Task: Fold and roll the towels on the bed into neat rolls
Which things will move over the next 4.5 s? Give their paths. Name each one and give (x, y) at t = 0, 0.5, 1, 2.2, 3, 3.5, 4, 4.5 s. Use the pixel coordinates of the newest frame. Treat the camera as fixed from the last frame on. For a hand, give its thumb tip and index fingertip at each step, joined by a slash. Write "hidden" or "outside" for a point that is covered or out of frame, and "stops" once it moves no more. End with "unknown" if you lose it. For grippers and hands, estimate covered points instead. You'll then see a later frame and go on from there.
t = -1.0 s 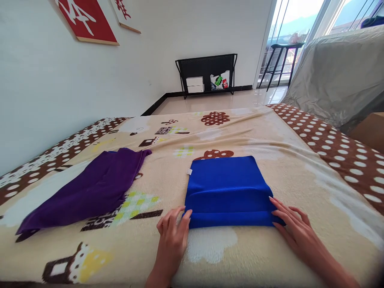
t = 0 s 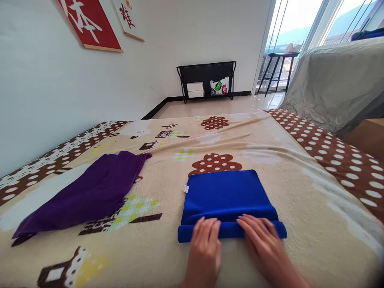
blue towel: (228, 206) (228, 205) (227, 204) (228, 200) (226, 204) (227, 202) (226, 217) (228, 216)
left hand: (209, 233)/(217, 220) (211, 232)/(218, 214) (205, 223)/(211, 205) (216, 217)/(218, 202) (190, 217)/(195, 204) (182, 230)/(193, 221) (204, 237)/(215, 222) (200, 235)/(205, 219)
right hand: (252, 234)/(241, 220) (247, 233)/(238, 215) (255, 221)/(248, 206) (234, 214)/(229, 200) (261, 215)/(260, 199) (277, 224)/(267, 216) (261, 234)/(248, 220) (245, 231)/(238, 216)

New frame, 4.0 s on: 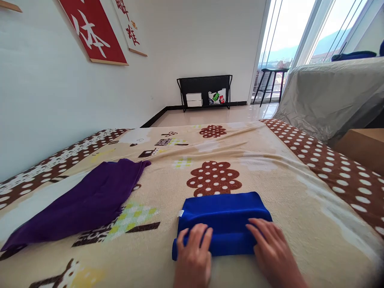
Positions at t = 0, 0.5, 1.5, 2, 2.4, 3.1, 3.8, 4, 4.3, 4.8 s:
left hand: (202, 245)/(213, 229) (199, 243)/(203, 226) (192, 199)/(190, 200) (188, 193)/(187, 196) (187, 191)/(188, 193) (206, 210)/(216, 198) (181, 235)/(192, 222) (193, 252)/(207, 241) (190, 251)/(205, 235) (191, 251)/(204, 238)
right hand: (258, 241)/(246, 226) (244, 238)/(236, 223) (249, 194)/(252, 194) (252, 189)/(253, 191) (252, 188)/(253, 191) (237, 209)/(225, 198) (270, 231)/(259, 212) (265, 250)/(246, 235) (262, 242)/(247, 229) (263, 247)/(250, 238)

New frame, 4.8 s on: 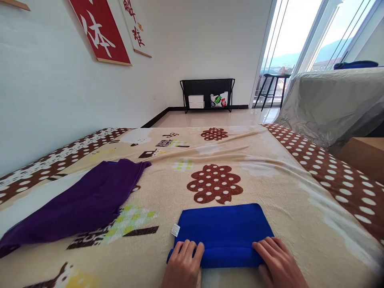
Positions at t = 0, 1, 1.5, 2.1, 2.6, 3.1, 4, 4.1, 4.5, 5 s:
blue towel: (224, 237) (222, 227) (221, 226) (223, 228) (223, 214) (223, 209) (305, 260) (310, 258) (322, 260) (323, 168)
left hand: (190, 259)/(204, 246) (206, 240)/(205, 220) (210, 228)/(206, 209) (184, 260)/(194, 240) (213, 213)/(215, 200) (201, 221)/(197, 201) outside/(257, 263) outside/(255, 258) (257, 282)/(243, 232) (245, 254)/(245, 235)
right hand: (266, 258)/(252, 248) (245, 240)/(244, 218) (237, 228)/(235, 209) (275, 253)/(260, 234) (237, 214)/(227, 203) (248, 217)/(244, 198) (347, 277)/(312, 219) (355, 287)/(310, 214) (317, 227)/(296, 197) (325, 124)/(329, 126)

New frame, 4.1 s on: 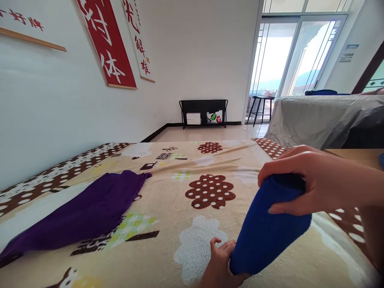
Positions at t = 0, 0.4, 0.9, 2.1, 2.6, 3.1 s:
blue towel: (272, 225) (267, 212) (290, 169) (265, 162) stops
purple towel: (84, 213) (84, 213) (84, 213) (84, 213) (83, 206) (146, 184)
left hand: (252, 281)/(246, 251) (249, 275)/(236, 232) (238, 251)/(237, 234) (130, 216)/(124, 208) (91, 197)/(88, 204) (171, 161)/(175, 169)
right hand: (270, 211)/(260, 187) (268, 197)/(260, 183) (290, 138)/(297, 140) unknown

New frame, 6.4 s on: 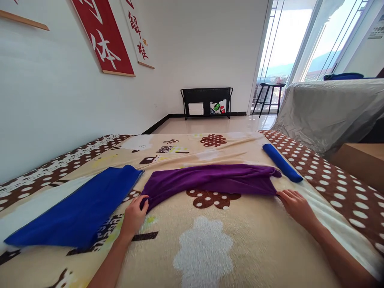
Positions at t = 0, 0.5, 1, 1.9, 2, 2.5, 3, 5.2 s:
purple towel: (210, 179) (219, 202) (231, 236) (223, 214) (222, 214) (212, 206) (216, 206) hidden

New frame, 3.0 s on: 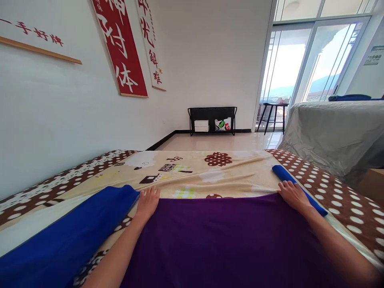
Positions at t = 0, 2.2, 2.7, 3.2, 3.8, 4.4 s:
purple towel: (222, 243) hidden (218, 267) stops

